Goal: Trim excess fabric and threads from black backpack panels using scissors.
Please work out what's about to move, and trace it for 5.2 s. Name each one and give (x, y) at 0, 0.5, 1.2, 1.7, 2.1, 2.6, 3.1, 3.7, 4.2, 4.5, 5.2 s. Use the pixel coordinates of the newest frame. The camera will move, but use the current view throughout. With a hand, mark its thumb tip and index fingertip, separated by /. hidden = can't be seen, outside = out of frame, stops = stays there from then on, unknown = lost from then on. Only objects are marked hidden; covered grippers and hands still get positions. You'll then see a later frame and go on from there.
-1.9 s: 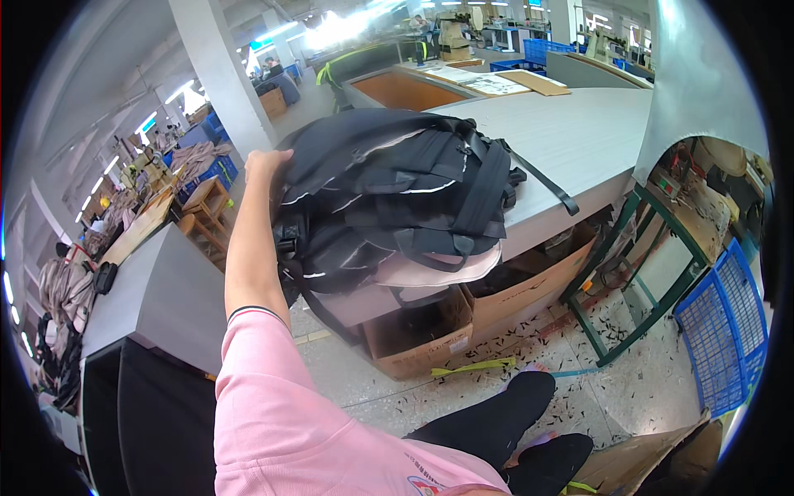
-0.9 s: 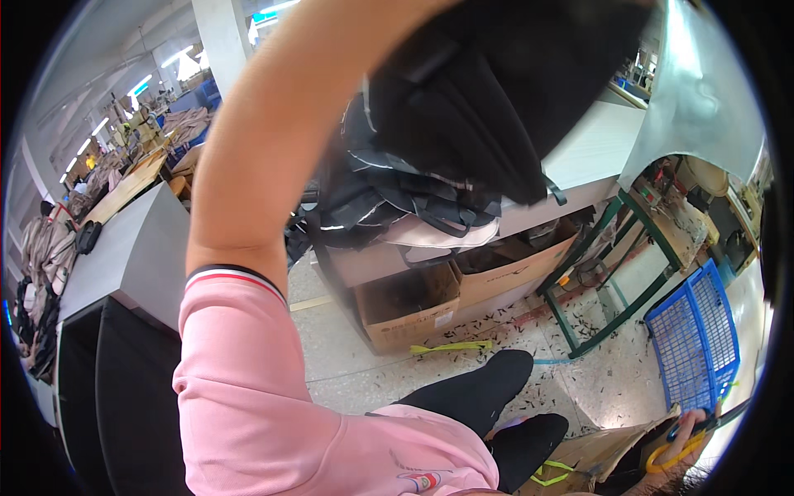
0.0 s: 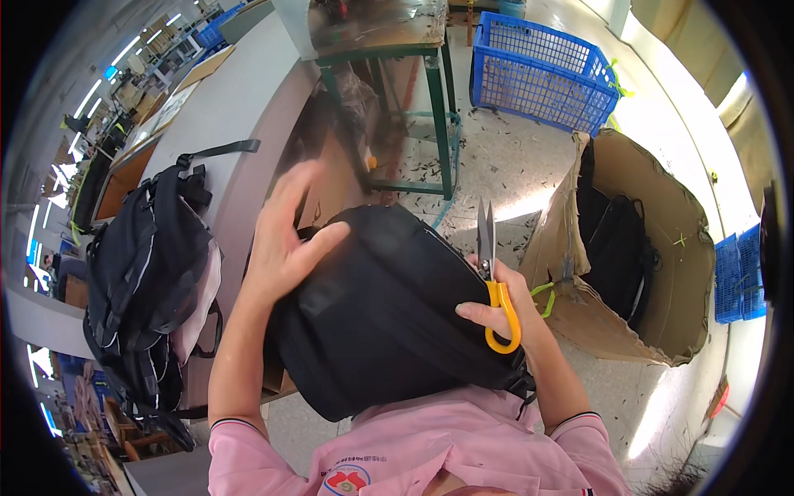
yellow and blue handled scissors: (493, 283) (496, 281) (474, 291) (457, 261) (451, 253) (452, 245) (437, 225) (373, 56) (381, 46) stops
black backpack panel: (391, 312) (395, 319) (390, 324) (391, 328) (388, 326) (384, 325) (376, 313) (361, 261) (359, 248) (360, 243) (358, 237)
left hand: (341, 222)/(323, 170) (342, 240)/(342, 227) (328, 252)/(328, 236) (355, 257)/(349, 241) (354, 258)/(349, 240) (365, 260)/(359, 240) (358, 249)/(355, 233) (315, 239)/(314, 235) (317, 226)/(317, 224) (320, 222)/(320, 220) (318, 218)/(318, 217)
right hand: (457, 314)/(463, 263) (476, 326)/(487, 259) (458, 328)/(466, 279) (441, 308)/(450, 241) (439, 301)/(447, 235) (441, 291)/(450, 233) (426, 255)/(431, 219) (382, 53)/(352, 44) (386, 31)/(354, 37) stops

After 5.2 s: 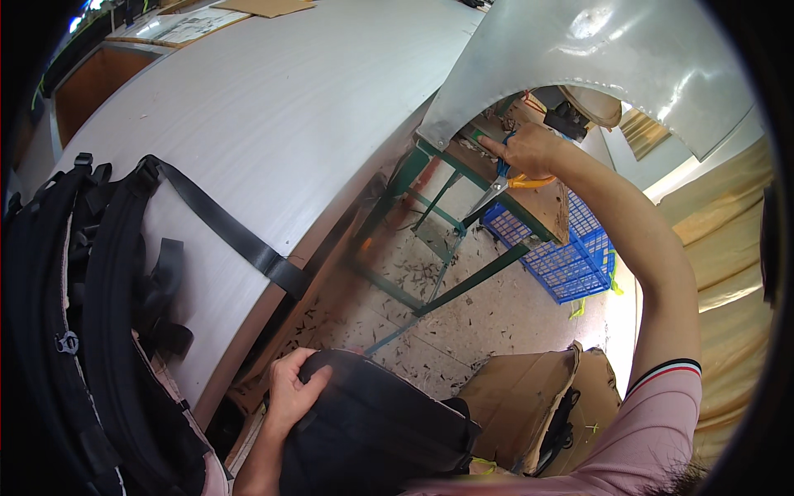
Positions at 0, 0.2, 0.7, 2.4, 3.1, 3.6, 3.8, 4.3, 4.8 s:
yellow and blue handled scissors: (506, 181) (509, 182) (519, 365) outside outside outside stops
black backpack panel: (376, 425) (376, 430) (373, 477) outside outside outside outside outside outside
left hand: (326, 372)/(322, 361) (323, 374)/(319, 365) (341, 420)/(336, 403) (470, 493)/(435, 487) outside outside stops
right hand: (521, 166)/(485, 137) (519, 171)/(483, 136) (498, 390)/(498, 344) outside/(482, 494) outside/(537, 495) outside outside stops

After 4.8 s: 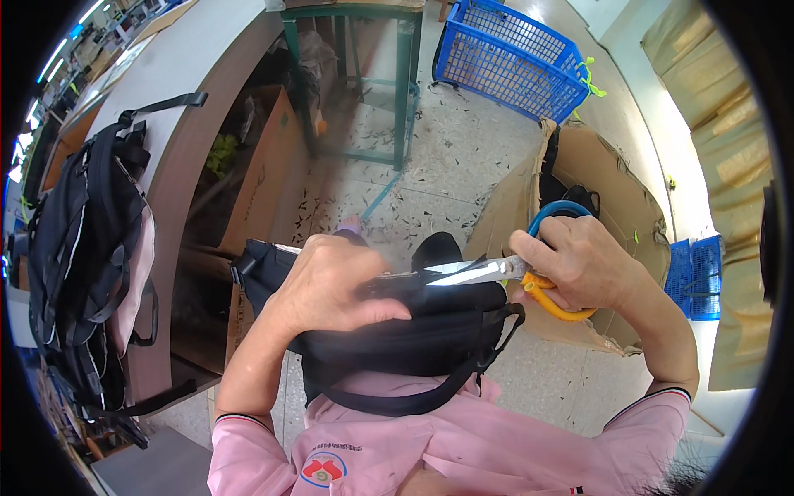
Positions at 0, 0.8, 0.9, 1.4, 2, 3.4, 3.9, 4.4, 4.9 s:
yellow and blue handled scissors: (521, 272) (508, 265) (508, 264) (487, 240) (526, 256) (480, 263) (470, 258) (476, 264) (467, 267)
black backpack panel: (399, 332) (390, 332) (390, 332) (390, 315) (390, 315) (364, 313) (359, 310) stops
left hand: (406, 314)/(379, 279) (416, 310)/(378, 279) (416, 310)/(377, 278) (336, 281)/(316, 224) (259, 274)/(250, 257) (258, 263)/(253, 248) (259, 264)/(250, 251) (261, 274)/(252, 263) (265, 278)/(256, 268)
right hand: (515, 296)/(524, 250) (502, 298)/(505, 244) (502, 298)/(506, 244) (467, 278)/(459, 224) (519, 313)/(514, 233) (478, 297)/(474, 246) (468, 294)/(464, 238) (472, 298)/(471, 246) (464, 304)/(464, 253)

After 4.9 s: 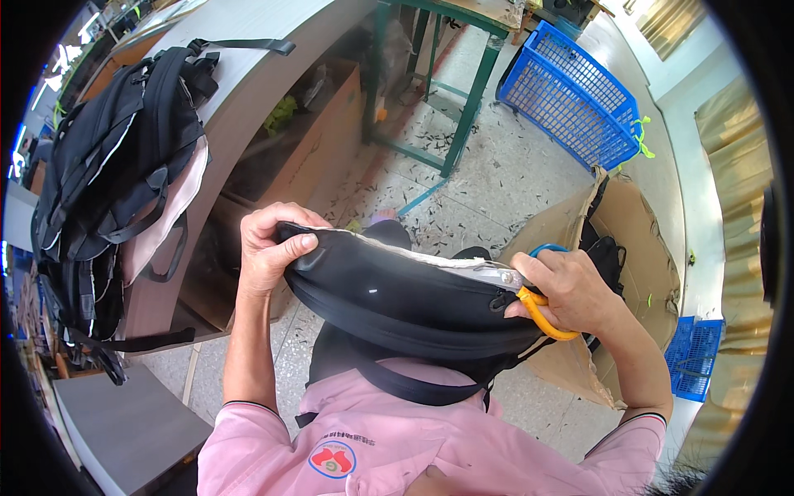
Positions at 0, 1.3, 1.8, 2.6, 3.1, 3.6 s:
yellow and blue handled scissors: (517, 283) (486, 273) (467, 267) (456, 263) (442, 254) (474, 235)
black backpack panel: (407, 304) (394, 307) (385, 311) (384, 315) (380, 310) (377, 301)
left hand: (320, 243)/(312, 231) (323, 257)/(317, 242) (321, 260)/(318, 245) (326, 263)/(315, 248) (336, 258)/(310, 217) (328, 241)/(317, 221)
right hand: (506, 317)/(518, 269) (477, 308)/(487, 254) (460, 306)/(466, 246) (450, 302)/(457, 246) (438, 300)/(439, 235) (456, 277)/(461, 208)

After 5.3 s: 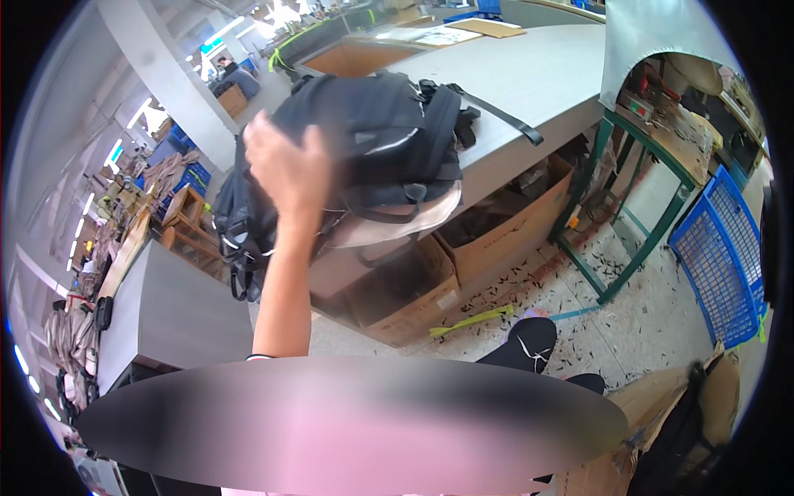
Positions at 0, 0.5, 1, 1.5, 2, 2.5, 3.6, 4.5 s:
yellow and blue handled scissors: hidden (645, 454) (663, 451) (657, 427) (612, 468) (616, 473) (614, 449) (614, 427)
black backpack panel: (360, 124) (348, 123) (274, 66) (567, 373) (546, 392) (558, 395) (548, 386) (544, 392)
left hand: (304, 126)/(264, 116) (282, 119)/(278, 121) unknown

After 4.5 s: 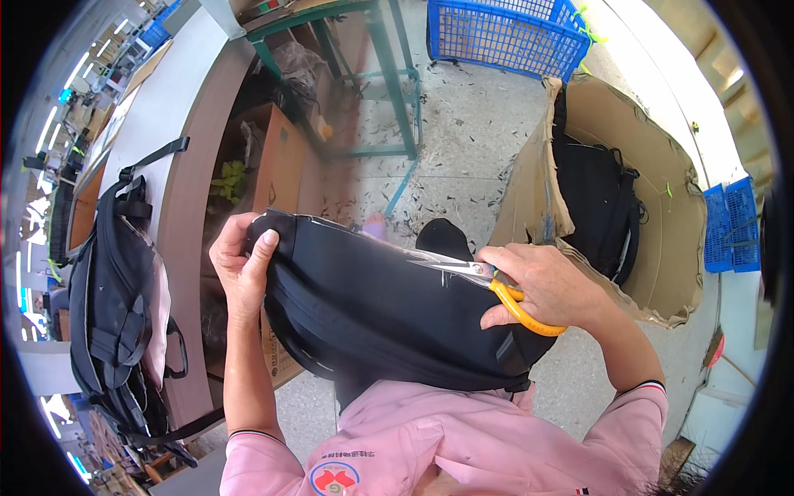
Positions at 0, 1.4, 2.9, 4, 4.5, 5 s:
yellow and blue handled scissors: (491, 277) (454, 274) (404, 261) (418, 239) (431, 246) (430, 245)
black backpack panel: (395, 310) (373, 322) (357, 328) (376, 335) (381, 334) (389, 339)
left hand: (275, 230)/(267, 225) (274, 254)/(267, 249) (269, 272)/(262, 263) (314, 261)/(293, 253) (326, 268)/(306, 250) (335, 265)/(314, 260)
right hand: (483, 329)/(491, 269) (447, 322)/(451, 253) (403, 306)/(401, 240) (426, 304)/(411, 214) (427, 299)/(427, 230) (432, 301)/(427, 226)

